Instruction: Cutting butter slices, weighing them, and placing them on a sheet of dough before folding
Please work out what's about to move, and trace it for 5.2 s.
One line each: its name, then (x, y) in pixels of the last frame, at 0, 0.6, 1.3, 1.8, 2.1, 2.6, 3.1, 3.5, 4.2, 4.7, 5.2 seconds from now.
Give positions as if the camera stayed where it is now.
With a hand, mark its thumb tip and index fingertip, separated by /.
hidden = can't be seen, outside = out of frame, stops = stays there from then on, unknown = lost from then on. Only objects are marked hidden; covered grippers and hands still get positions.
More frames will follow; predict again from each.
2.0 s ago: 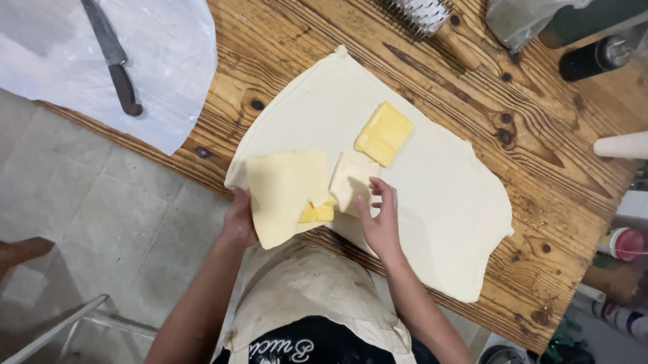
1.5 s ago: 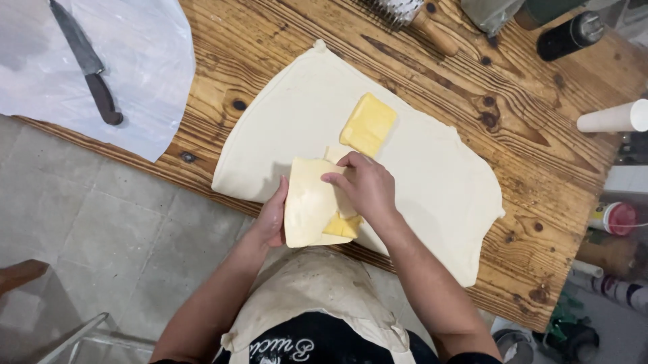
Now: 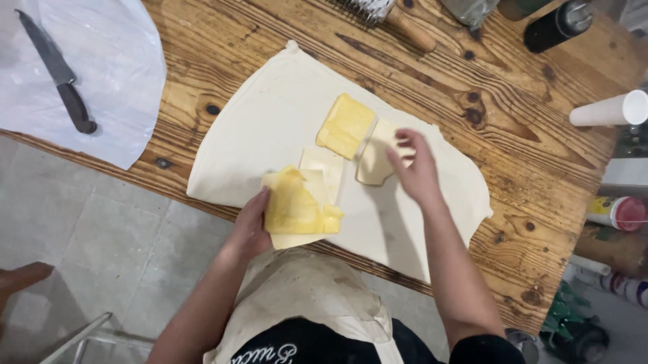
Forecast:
broken yellow butter slice: (298, 205) (320, 203) (348, 228) (420, 258) (416, 260) (411, 242) (404, 240) (405, 242) (414, 239) (393, 214) (377, 199)
pale rectangular butter slice: (296, 239) (306, 235) (339, 203) (343, 212) (368, 210) (355, 203) (353, 204) (353, 204) (353, 204) (349, 199) (333, 186)
pale square butter slice: (324, 167) (324, 167) (324, 167) (324, 167) (324, 167) (324, 167) (314, 178) (319, 181) (299, 177) stops
left hand: (271, 185)/(291, 187) (317, 179)/(329, 201) (346, 197)/(353, 206) (362, 216)/(369, 202) (388, 212)/(390, 200) (365, 205)/(338, 159) (319, 181)/(292, 163) (314, 181)/(301, 161) (352, 197)/(338, 170) (346, 189)/(346, 171) (345, 156)/(337, 125)
right hand: (387, 150)/(399, 132) (309, 227)/(330, 177) (365, 220)/(361, 209) (432, 263)/(443, 254) (433, 267)/(442, 259) (424, 247)/(431, 240) (419, 245)/(426, 238) (420, 247)/(427, 240) (429, 242)/(435, 236) (405, 212)/(411, 204) (419, 209)/(448, 198)

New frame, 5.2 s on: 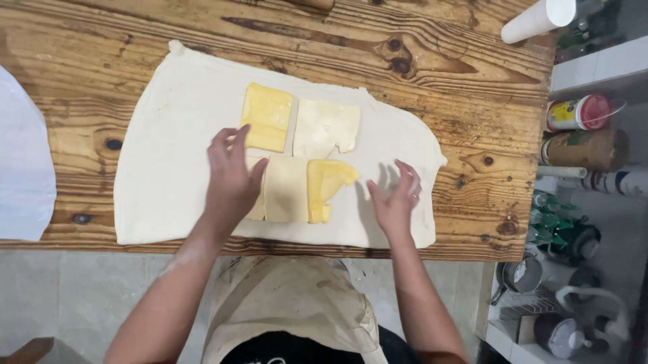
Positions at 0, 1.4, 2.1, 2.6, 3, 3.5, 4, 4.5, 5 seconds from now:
sheet of dough: (277, 157) (245, 161) (248, 163) (251, 158) (243, 161) (235, 173) (213, 174) (249, 167) (282, 163)
left hand: (267, 157)/(247, 128) (290, 235)/(287, 223) (297, 238)/(281, 216) (261, 224)/(269, 211) (156, 211)/(110, 209) (140, 203)/(120, 204) (123, 217)/(122, 208) (224, 257)/(223, 206) (262, 220)/(257, 183)
right hand: (371, 184)/(396, 163) (322, 131)/(322, 104) (322, 91)/(322, 89) (329, 77)/(332, 54) (287, 72)/(304, 54) (132, 86)/(145, 42) (107, 84)/(98, 72) (254, 65)/(228, 71) (257, 89)/(285, 81)

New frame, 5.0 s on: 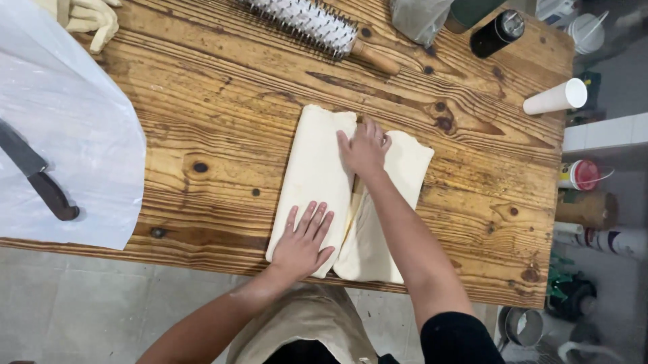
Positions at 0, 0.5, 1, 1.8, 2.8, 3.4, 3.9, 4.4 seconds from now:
sheet of dough: (349, 197) (356, 199) (350, 198) (357, 191) (359, 198) (356, 200) (347, 227) (330, 226)
left hand: (334, 247)/(332, 213) (340, 244)/(335, 214) (375, 234)/(367, 223) (353, 185)/(352, 156) (340, 218)/(347, 189) (326, 289)/(343, 256) (294, 292)/(309, 249) outside/(100, 341)
right hand: (337, 133)/(356, 128) (383, 116)/(392, 114) (393, 152)/(400, 145) (378, 171)/(380, 152) (377, 223)/(373, 200) (367, 264)/(370, 257) (325, 292)/(346, 279) (286, 272)/(316, 242)

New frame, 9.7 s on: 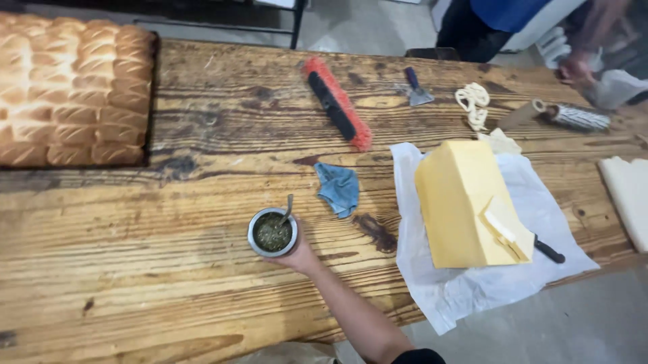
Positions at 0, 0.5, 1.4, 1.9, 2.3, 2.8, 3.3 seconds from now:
mate cup with metal straw: (272, 233) (270, 235) outside outside outside outside outside
right hand: (262, 266)/(285, 217) (258, 259)/(283, 218) outside/(231, 295) unknown

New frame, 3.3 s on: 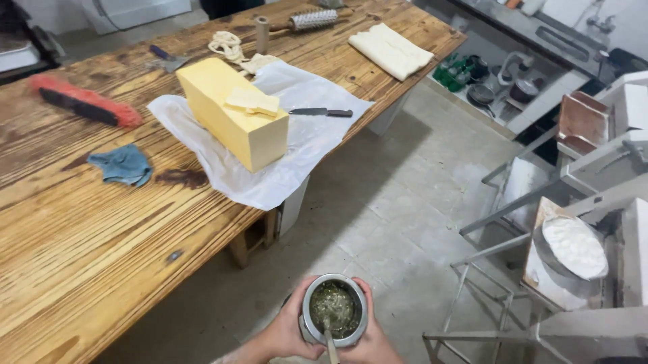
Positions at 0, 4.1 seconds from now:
mate cup with metal straw: (334, 310) (478, 0)
left hand: (326, 342)/(325, 277) (395, 36)/(385, 43)
right hand: (325, 346)/(352, 278) (504, 7)/outside

